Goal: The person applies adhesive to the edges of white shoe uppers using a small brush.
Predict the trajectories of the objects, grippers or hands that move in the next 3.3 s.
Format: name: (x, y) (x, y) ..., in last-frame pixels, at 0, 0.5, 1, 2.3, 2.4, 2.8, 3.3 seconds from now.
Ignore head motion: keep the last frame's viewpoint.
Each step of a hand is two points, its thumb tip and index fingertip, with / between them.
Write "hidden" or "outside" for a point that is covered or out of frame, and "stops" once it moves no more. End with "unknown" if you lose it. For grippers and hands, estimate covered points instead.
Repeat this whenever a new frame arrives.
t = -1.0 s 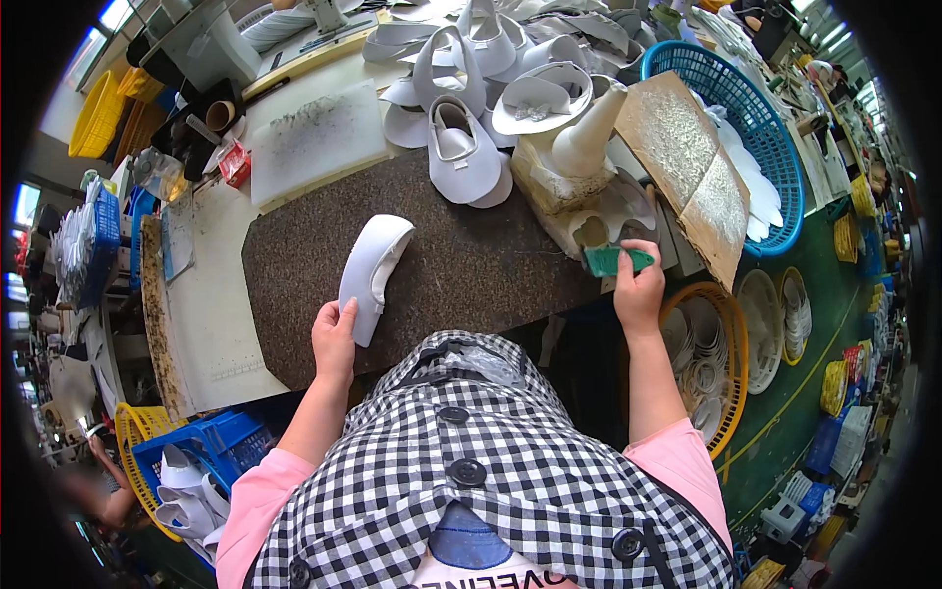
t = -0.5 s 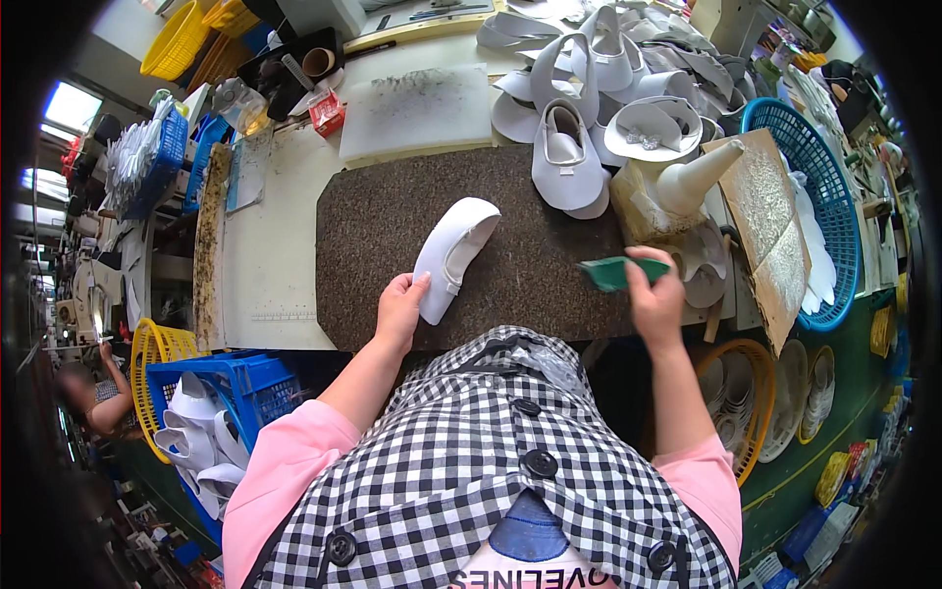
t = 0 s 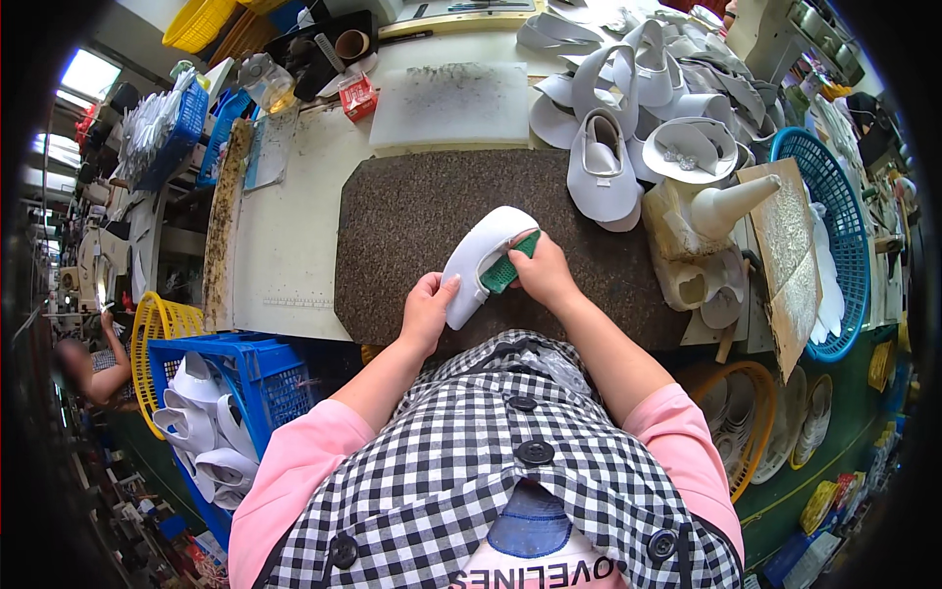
small green glue brush: (508, 264) (579, 286) (498, 236) (509, 278) (496, 293) (503, 285) (501, 299)
left hand: (454, 274)/(456, 279) (468, 307)/(457, 272) (451, 269)/(451, 270) (443, 291)/(448, 292) (443, 292)/(449, 293) (446, 295)/(447, 296) (440, 296)/(440, 297)
right hand: (512, 252)/(516, 243) (591, 269)/(586, 260) (504, 229)/(505, 221) (511, 278)/(508, 269) (501, 285)/(498, 276) (513, 288)/(497, 276) (511, 305)/(505, 294)

